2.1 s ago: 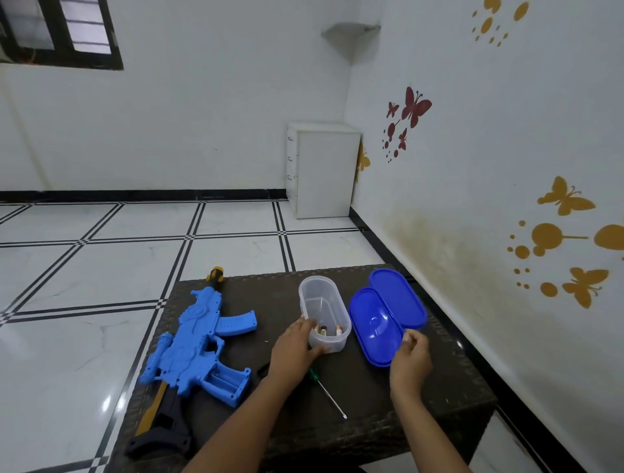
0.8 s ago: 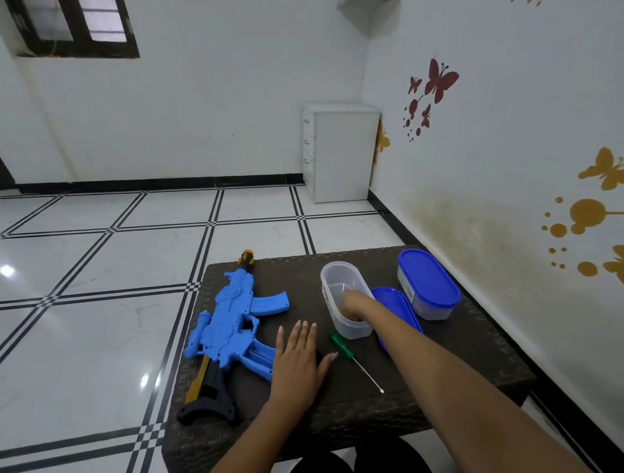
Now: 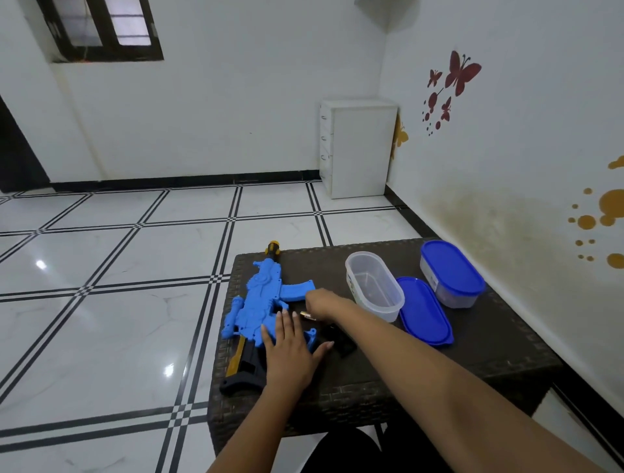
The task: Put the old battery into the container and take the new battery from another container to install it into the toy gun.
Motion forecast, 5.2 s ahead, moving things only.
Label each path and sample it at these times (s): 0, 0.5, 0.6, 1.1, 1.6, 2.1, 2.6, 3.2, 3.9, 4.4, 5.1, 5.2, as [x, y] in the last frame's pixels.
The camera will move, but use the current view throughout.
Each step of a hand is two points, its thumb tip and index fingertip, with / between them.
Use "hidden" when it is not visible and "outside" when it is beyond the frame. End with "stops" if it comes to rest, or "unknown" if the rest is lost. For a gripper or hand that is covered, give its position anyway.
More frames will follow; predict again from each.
blue oval lid: [423, 311] [423, 311] [423, 311] [442, 317] [416, 278] [386, 283] [373, 279] [374, 282] [374, 282] [403, 267] stops
clear plastic container: [374, 286] [374, 286] [374, 286] [374, 286] [374, 286] [370, 294] [376, 297] [375, 296] [377, 297] [404, 283] stops
left hand: [330, 339]/[293, 308] [330, 340]/[293, 307] [334, 334]/[292, 307] [332, 338]/[295, 310] [363, 319]/[337, 304] [360, 287]/[366, 292] [369, 294]/[363, 298] [354, 257]/[350, 268] [358, 265]/[361, 280] [392, 287]/[400, 275] [291, 312]/[287, 284] [277, 323]/[274, 296]
right hand: [309, 309]/[312, 309] [307, 313]/[305, 301] [306, 310]/[309, 299] [396, 278]/[394, 269] [427, 297]/[430, 291] [413, 291]/[408, 286] [398, 284]/[394, 277] [378, 252]/[377, 261] [385, 258]/[388, 276] [431, 282]/[433, 288] [345, 307]/[342, 309] [330, 309]/[327, 309]

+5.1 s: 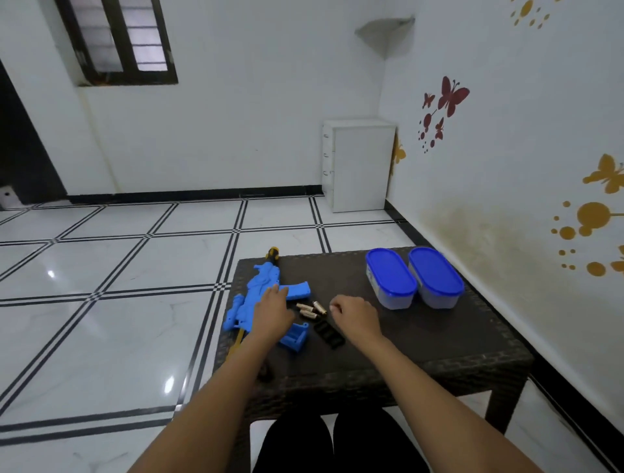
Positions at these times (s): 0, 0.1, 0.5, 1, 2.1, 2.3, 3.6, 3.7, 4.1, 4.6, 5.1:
AA battery: [308, 314] [308, 314] [305, 312] [290, 319] [284, 334] [285, 335] hidden hidden hidden hidden hidden
AA battery: [319, 307] [319, 307] [319, 307] [319, 307] [319, 307] [319, 307] hidden hidden [318, 301] [307, 309] [301, 313]
left hand: [286, 306]/[284, 282] [274, 316]/[272, 293] [273, 330]/[253, 308] [275, 329]/[253, 308] [279, 334]/[257, 309] [271, 321]/[258, 308] [274, 319]/[261, 301] stops
right hand: [334, 302]/[332, 305] [321, 304]/[319, 305] [310, 309]/[307, 302] [294, 317]/[291, 314] [298, 331]/[291, 336] [296, 330]/[290, 342] [311, 309]/[309, 287] [317, 305]/[313, 289] [317, 293]/[316, 285] [304, 303]/[301, 295] [296, 300]/[291, 290]

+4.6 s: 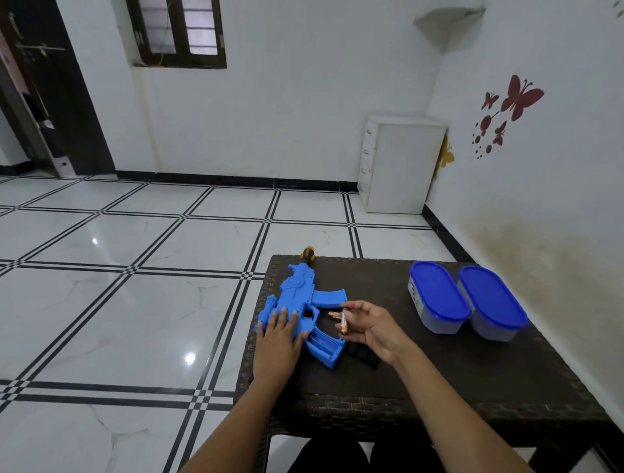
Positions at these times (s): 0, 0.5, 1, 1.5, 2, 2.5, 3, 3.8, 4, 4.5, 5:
AA battery: [344, 323] [337, 325] [340, 326] [320, 339] hidden hidden hidden [322, 344] stops
AA battery: [334, 315] [334, 315] [334, 315] [334, 315] [334, 315] [334, 315] [334, 315] [335, 315] [334, 316] [335, 324] [325, 342]
right hand: [342, 315]/[339, 306] [334, 310]/[328, 299] [332, 317]/[339, 321] [318, 332]/[311, 322] [306, 331]/[311, 337] [310, 365]/[308, 353] [307, 339]/[301, 331] [340, 317]/[340, 311] [337, 314]/[336, 308] [335, 318]/[333, 312] [324, 346]/[336, 342]

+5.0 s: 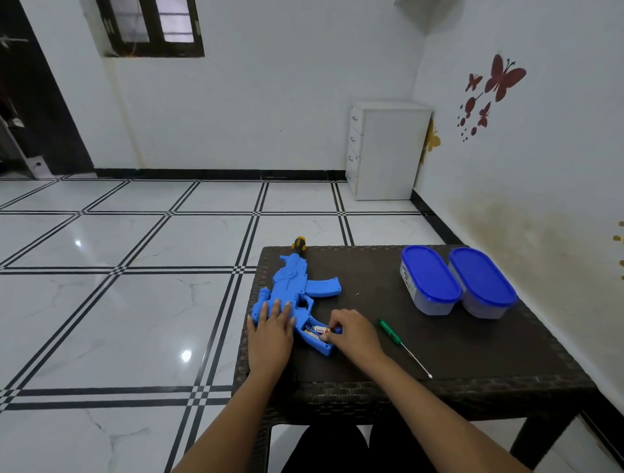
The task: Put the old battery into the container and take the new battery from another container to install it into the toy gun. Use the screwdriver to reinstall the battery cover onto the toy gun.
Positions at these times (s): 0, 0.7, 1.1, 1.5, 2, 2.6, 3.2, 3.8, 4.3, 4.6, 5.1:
black battery cover: hidden hidden hidden [357, 338] [346, 341] [332, 336] [319, 330] [325, 332] stops
tiny screw: [357, 294] [357, 294] [357, 294] [357, 294] [357, 294] [357, 294] [357, 294] [353, 291] [355, 294] [343, 303] [354, 328]
left hand: [292, 315]/[286, 296] [291, 315]/[285, 295] [291, 316]/[286, 296] [292, 316]/[286, 298] [292, 318]/[285, 299] [293, 317]/[286, 298] [301, 318]/[287, 298] [315, 318]/[289, 298] stops
right hand: [320, 334]/[332, 330] [319, 333]/[327, 326] [332, 312]/[335, 314] [360, 346]/[359, 328] [349, 336]/[343, 334] [335, 332]/[345, 328] [323, 325]/[337, 321] [352, 292]/[355, 288] [354, 291]/[357, 298] [345, 305]/[346, 300] [354, 330]/[352, 320]

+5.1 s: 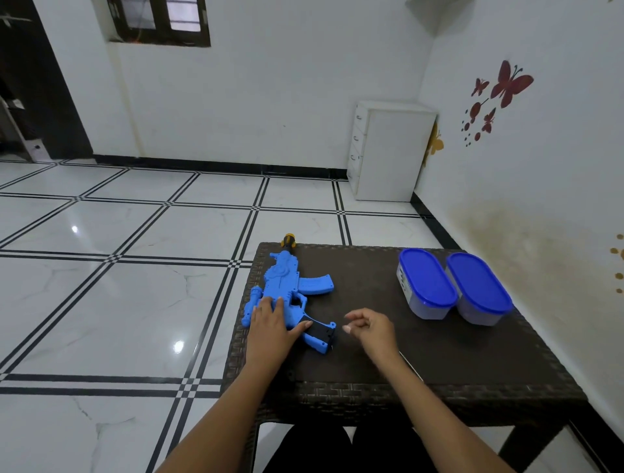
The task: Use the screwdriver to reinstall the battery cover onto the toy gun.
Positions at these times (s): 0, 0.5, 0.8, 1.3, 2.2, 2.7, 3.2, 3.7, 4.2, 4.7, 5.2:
green-handled screwdriver: [409, 366] [409, 366] [409, 366] [409, 366] [409, 366] [372, 324] [353, 313] [345, 313] [340, 318] [331, 319] [329, 319]
tiny screw: [345, 328] [332, 344] [330, 333] [326, 330] [325, 333] hidden hidden hidden hidden hidden hidden
right hand: [346, 330]/[344, 320] [329, 349]/[333, 348] [329, 333]/[332, 333] [325, 331]/[328, 328] [322, 333]/[329, 327] [368, 323]/[358, 308] [348, 281]/[339, 259] [346, 283]/[334, 264] [328, 284]/[340, 276] [335, 282]/[323, 276] [342, 284]/[330, 280]

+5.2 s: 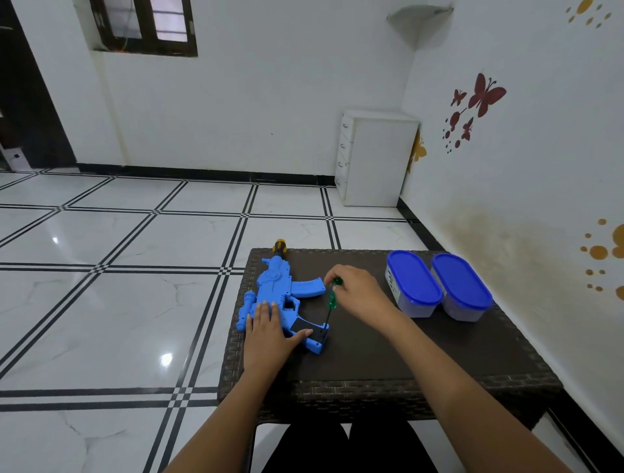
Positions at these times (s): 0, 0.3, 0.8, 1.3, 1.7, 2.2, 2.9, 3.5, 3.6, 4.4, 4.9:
right hand: [336, 285]/[324, 281] [319, 283]/[340, 284] [320, 285]/[342, 292] [323, 284]/[334, 283] [334, 285]/[326, 277] [336, 284]/[328, 276] [320, 288]/[334, 287] [320, 285]/[342, 292] [320, 284]/[341, 290] [329, 289]/[327, 280] [333, 288]/[325, 280]

